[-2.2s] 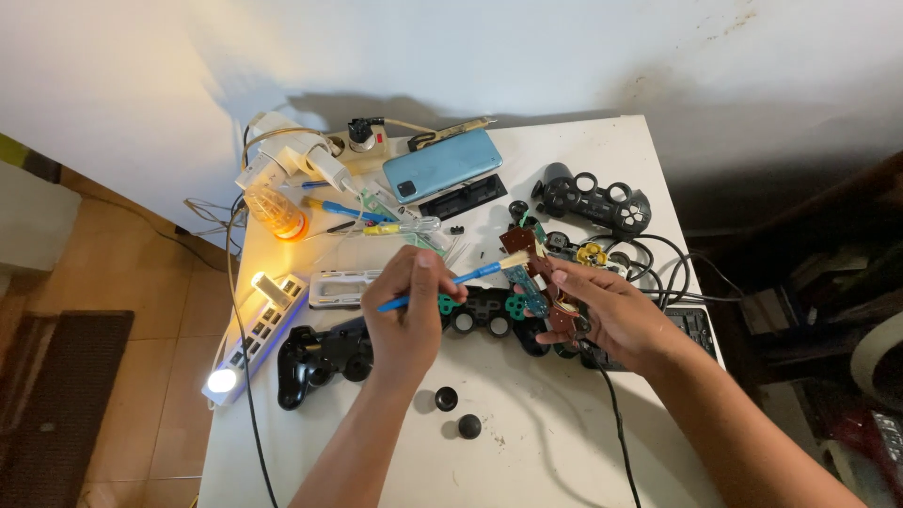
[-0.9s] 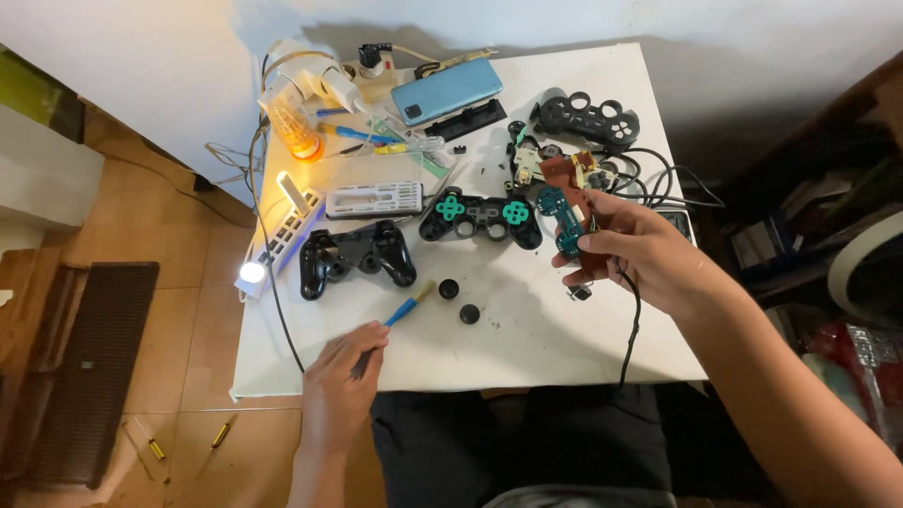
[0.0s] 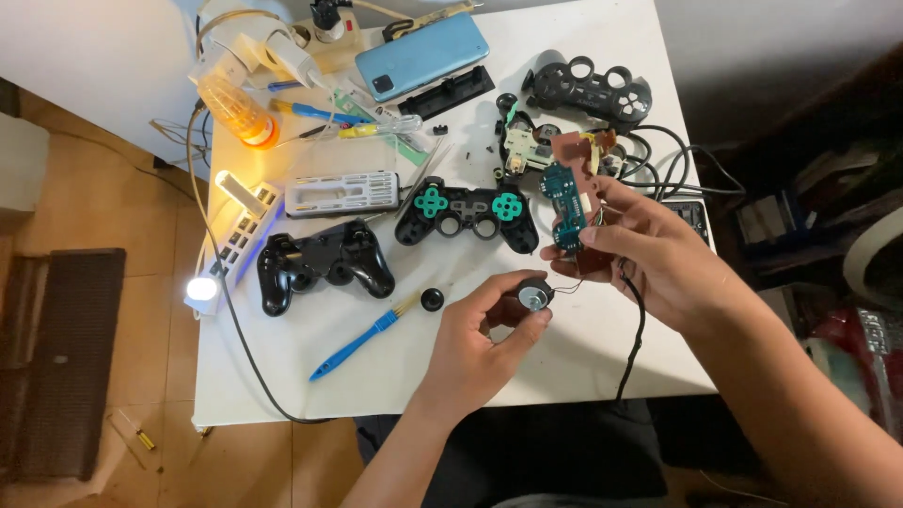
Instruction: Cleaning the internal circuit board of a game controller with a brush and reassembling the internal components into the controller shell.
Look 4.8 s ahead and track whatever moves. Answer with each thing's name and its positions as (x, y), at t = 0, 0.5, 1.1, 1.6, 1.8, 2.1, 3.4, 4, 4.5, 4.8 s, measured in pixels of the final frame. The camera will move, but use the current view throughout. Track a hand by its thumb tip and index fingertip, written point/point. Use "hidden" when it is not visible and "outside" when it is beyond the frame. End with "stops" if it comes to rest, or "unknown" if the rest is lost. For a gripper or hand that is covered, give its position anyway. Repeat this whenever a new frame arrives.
controller circuit board with cable: (576, 206) (545, 226) (533, 240) (508, 276) (498, 270) (481, 273) (493, 247) (465, 205) stops
small round vibration motor: (533, 295) (538, 313) (543, 308) (544, 304) (544, 303) (542, 302) hidden hidden (549, 199) (541, 209)
left hand: (545, 315)/(545, 281) (529, 327)/(536, 301) (481, 340)/(476, 326) (474, 265)/(479, 241) (459, 260)/(468, 258) (435, 267)/(438, 260) (435, 244)/(439, 233) (418, 181)/(414, 184) (424, 187)/(409, 187) (423, 192)/(409, 190)
right hand: (585, 233)/(563, 173) (550, 276)/(546, 205) (558, 274)/(539, 224) (536, 317)/(507, 249) (541, 327)/(529, 240) (545, 320)/(547, 292) (603, 290)/(573, 267) (532, 201)/(536, 208) (514, 207)/(512, 185) (508, 218)/(509, 200)

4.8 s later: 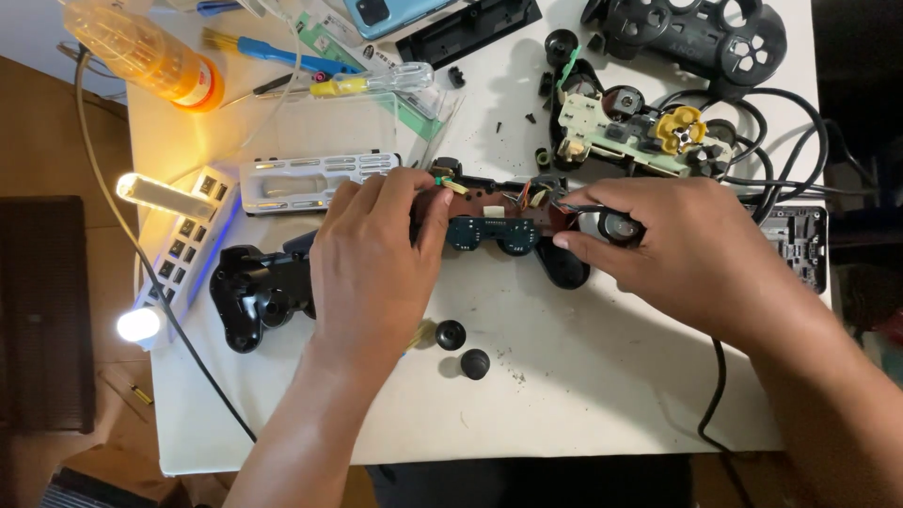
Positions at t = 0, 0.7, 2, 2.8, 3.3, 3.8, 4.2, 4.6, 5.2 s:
small round vibration motor: (615, 226) (619, 224) (598, 231) (599, 236) stops
left hand: (442, 195)/(423, 192) (472, 249)/(471, 204) (468, 248)/(471, 216) (476, 255)/(464, 235) (487, 251)/(481, 213) (470, 250)/(478, 213) (470, 244)/(481, 204) (478, 258)/(472, 221) (457, 265)/(454, 200)
right hand: (566, 238)/(566, 205) (564, 266)/(565, 207) (548, 298)/(550, 229) (550, 292)/(551, 220) (550, 290)/(544, 238) stops

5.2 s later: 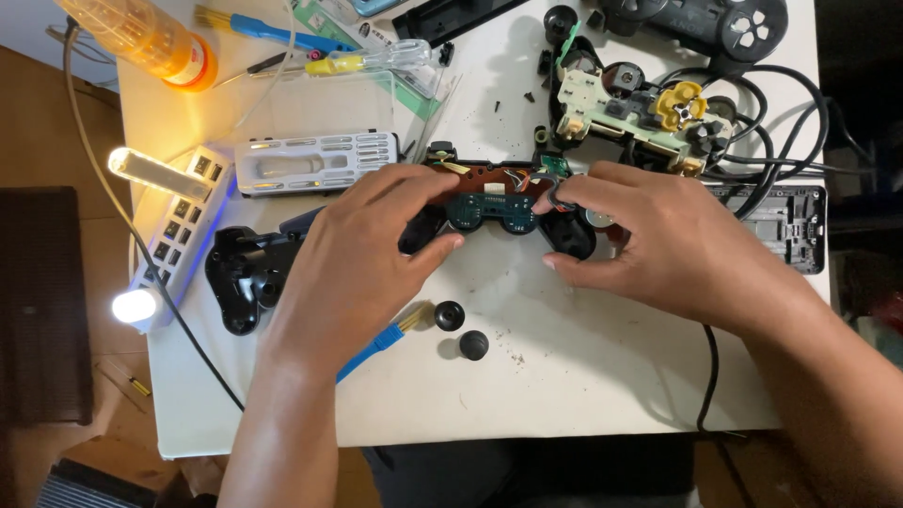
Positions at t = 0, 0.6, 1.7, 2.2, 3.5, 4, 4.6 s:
small round vibration motor: (600, 217) (599, 220) (556, 233) (562, 240) (566, 247) (565, 256) (567, 263)
left hand: (457, 244)/(454, 178) (477, 243)/(475, 219) (531, 259)/(532, 217) (528, 272)/(539, 231) (543, 265)/(543, 234) (544, 274)/(541, 250) (550, 284)/(540, 258)
right hand: (552, 264)/(544, 218) (552, 267)/(540, 211) (578, 238)/(563, 218) (569, 263)/(569, 218) (585, 251)/(570, 236) (587, 263)/(571, 235) (584, 271)/(584, 259)

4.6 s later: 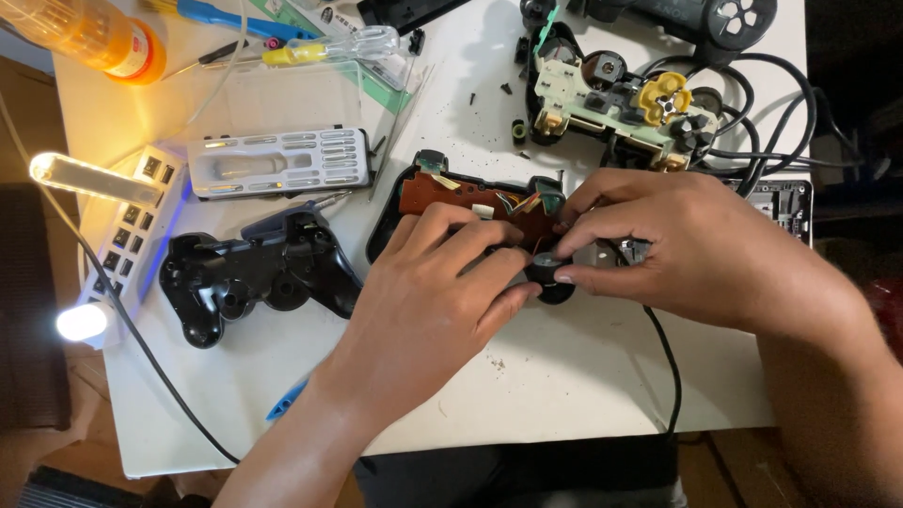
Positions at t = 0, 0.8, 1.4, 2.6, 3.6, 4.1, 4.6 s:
small round vibration motor: (546, 267) (549, 266) (538, 267) (519, 274) stops
left hand: (528, 289)/(517, 263) (535, 264)/(541, 254) (538, 278)/(537, 246) (520, 272)/(539, 256) (515, 288)/(523, 269) (517, 290)/(525, 259) (519, 293)/(513, 265)
right hand: (563, 275)/(563, 262) (568, 259)/(552, 256) (583, 260)/(564, 241) (563, 281)/(549, 246) (570, 271)/(561, 228) (574, 257)/(571, 221) (567, 218)/(555, 206)

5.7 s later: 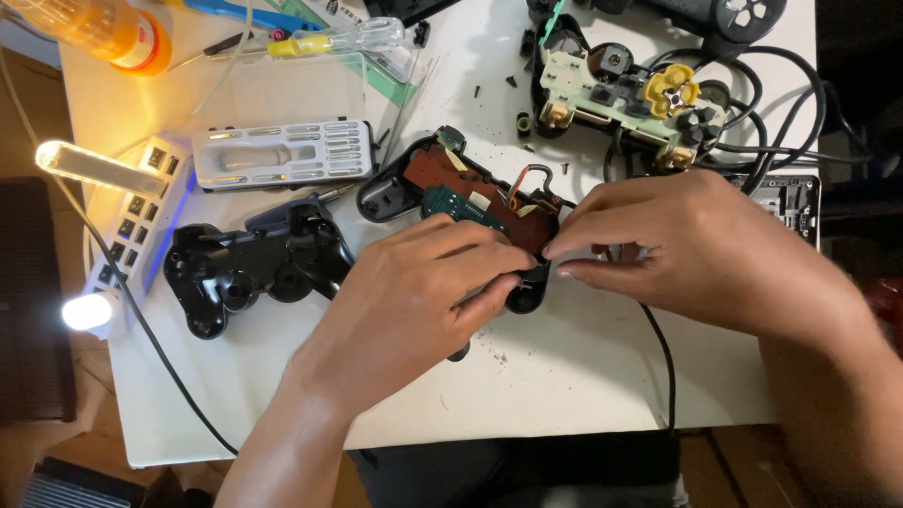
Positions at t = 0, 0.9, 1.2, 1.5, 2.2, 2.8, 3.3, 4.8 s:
controller circuit board with cable: (478, 199) (480, 200) (478, 204) (475, 208) (472, 206) (469, 211) stops
black controller front shell with green pads: (470, 210) (471, 212) (469, 214) (466, 218) (463, 217) (460, 221) stops
left hand: (509, 279)/(525, 265) (510, 279)/(510, 261) (513, 284)/(522, 263) (512, 290)/(522, 283) (504, 272)/(535, 260) (513, 296)/(523, 278) (495, 285)/(518, 250) (395, 234)/(369, 235)
right hand: (567, 267)/(549, 268) (559, 262)/(548, 265) (551, 262)/(550, 275) (557, 264)/(553, 266) (558, 261)/(553, 261) (561, 263)/(551, 257) (569, 293)/(544, 248) (430, 162)/(437, 158)

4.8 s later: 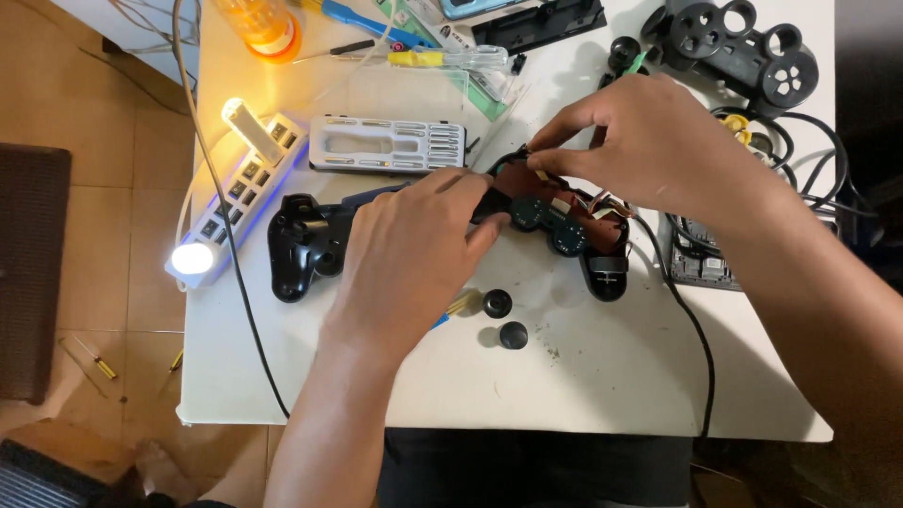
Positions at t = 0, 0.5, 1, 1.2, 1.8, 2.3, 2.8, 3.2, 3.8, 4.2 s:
controller circuit board with cable: (559, 209) (561, 212) (563, 214) (560, 235) (570, 235) (584, 227) (586, 222) (606, 229) (608, 237) (588, 241)
black controller front shell with green pads: (553, 219) (555, 221) (557, 223) (560, 243) (572, 242) (578, 236) (578, 230) (585, 227) (585, 229) (578, 240)
small round vibration motor: (607, 268) (609, 271) (612, 274) (629, 275) (641, 274) (634, 278) (634, 273) (634, 277) (633, 277) (629, 286)
left hand: (497, 218)/(472, 217) (501, 223)/(474, 220) (501, 227)/(469, 224) (519, 227)/(469, 233) (542, 236)/(526, 179) (580, 246)/(611, 261) (575, 264)/(598, 240) (579, 266)/(607, 217) (578, 265)/(607, 215) (553, 277)/(592, 224)
right hand: (537, 161)/(536, 161) (537, 148)/(546, 159) (533, 144)/(547, 155) (602, 158)/(600, 147) (657, 228)/(649, 208) (640, 314)/(648, 300) (645, 244)/(638, 206) (648, 223)/(639, 207) (665, 237)/(666, 189) (660, 349)/(667, 338)

